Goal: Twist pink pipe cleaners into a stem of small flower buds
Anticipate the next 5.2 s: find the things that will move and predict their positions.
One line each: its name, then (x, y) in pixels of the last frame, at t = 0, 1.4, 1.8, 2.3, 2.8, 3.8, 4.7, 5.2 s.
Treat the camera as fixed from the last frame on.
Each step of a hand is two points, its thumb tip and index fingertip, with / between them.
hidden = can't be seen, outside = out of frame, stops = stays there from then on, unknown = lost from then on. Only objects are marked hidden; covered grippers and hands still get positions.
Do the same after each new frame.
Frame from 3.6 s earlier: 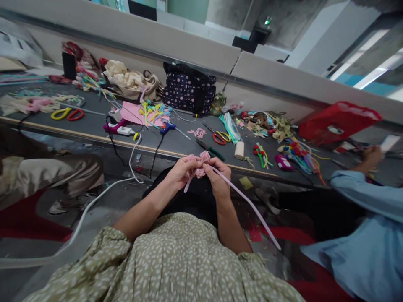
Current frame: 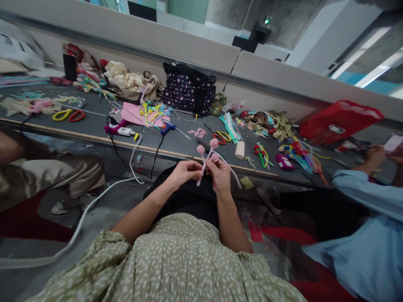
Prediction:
pink pipe cleaner stem with flower buds: (207, 157) (207, 157) (206, 155) (202, 158) (204, 162) (197, 163) (199, 165) (200, 165)
left hand: (205, 175)/(204, 171) (205, 163)/(203, 162) (202, 162)/(199, 161) (205, 159)/(203, 157) (206, 165)/(203, 162) (199, 161)/(197, 160) (199, 163)/(197, 161) (201, 164)/(198, 162)
right hand: (208, 161)/(208, 163) (207, 160)/(208, 163) (208, 161)/(206, 159) (205, 162)/(205, 158) (209, 159)/(208, 164) (201, 164)/(199, 162) (204, 163)/(203, 165) (206, 163)/(205, 165)

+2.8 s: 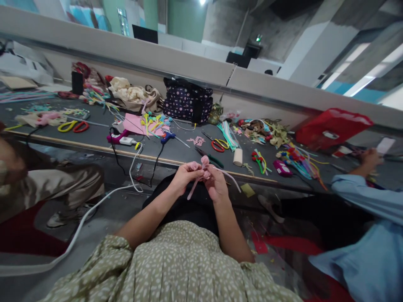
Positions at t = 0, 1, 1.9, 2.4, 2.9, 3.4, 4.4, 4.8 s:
pink pipe cleaner stem with flower buds: (203, 169) (196, 171) (198, 172) (199, 172) (198, 171) stops
left hand: (205, 172)/(203, 169) (198, 169)/(196, 168) (198, 170)/(196, 168) (200, 172)/(197, 169) (198, 171)/(197, 172) (199, 172)/(198, 173) (198, 169)/(197, 172) (197, 169)/(195, 171)
right hand: (208, 166)/(207, 171) (200, 171)/(198, 170) (203, 170)/(202, 172) (204, 170)/(204, 173) (204, 170)/(203, 171) (203, 170)/(202, 172) (200, 175)/(197, 175) (198, 177)/(195, 174)

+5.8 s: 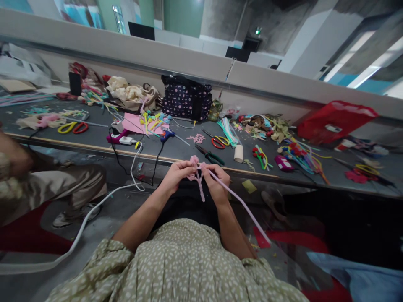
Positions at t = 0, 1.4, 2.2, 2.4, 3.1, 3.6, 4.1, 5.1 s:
left hand: (198, 169)/(197, 169) (197, 171)/(199, 162) (200, 168)/(196, 159) (201, 169)/(197, 160) (199, 167)/(198, 164) (199, 167)/(199, 168) stops
right hand: (204, 169)/(203, 169) (204, 168)/(204, 168) (203, 170)/(205, 167) (205, 169)/(207, 167) (207, 168)/(212, 167) (203, 173)/(203, 168) (200, 173)/(207, 163) (205, 168)/(217, 162)

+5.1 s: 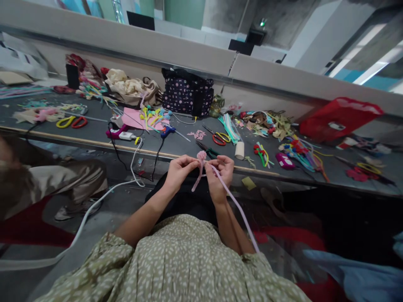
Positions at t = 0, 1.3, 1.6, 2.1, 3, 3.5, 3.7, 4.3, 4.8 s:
pink pipe cleaner stem with flower buds: (202, 162) (199, 163) (198, 162) (194, 161) (203, 162) (200, 161) (200, 161) (202, 164) (202, 165)
right hand: (206, 165)/(218, 158) (204, 166)/(215, 157) (204, 166)/(210, 159) (203, 168)/(209, 160) (208, 166)/(209, 166) (204, 168)/(204, 168) (204, 169)/(205, 168) (210, 164)/(210, 167) (206, 166)/(206, 165)

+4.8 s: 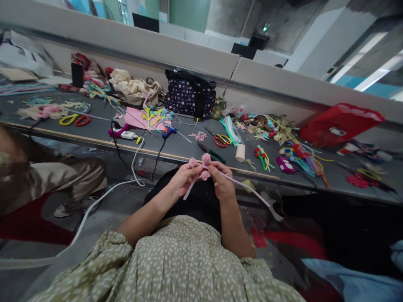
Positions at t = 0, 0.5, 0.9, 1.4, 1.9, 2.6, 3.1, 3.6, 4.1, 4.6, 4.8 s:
left hand: (204, 168)/(204, 168) (205, 169)/(202, 170) (205, 170)/(202, 171) (204, 170)/(203, 170) (204, 172)/(205, 174) (204, 173)/(204, 174) (205, 171)/(205, 174) (196, 162)/(190, 156) (202, 165)/(205, 166) (201, 164)/(200, 167) (201, 163)/(200, 167)
right hand: (208, 167)/(207, 166) (206, 169)/(206, 166) (206, 169)/(205, 168) (206, 170)/(206, 172) (205, 170)/(205, 173) (204, 170)/(205, 172) (206, 168)/(206, 171) (209, 163)/(208, 164) (208, 165)/(207, 166) (203, 169)/(200, 166) (202, 170)/(198, 166)

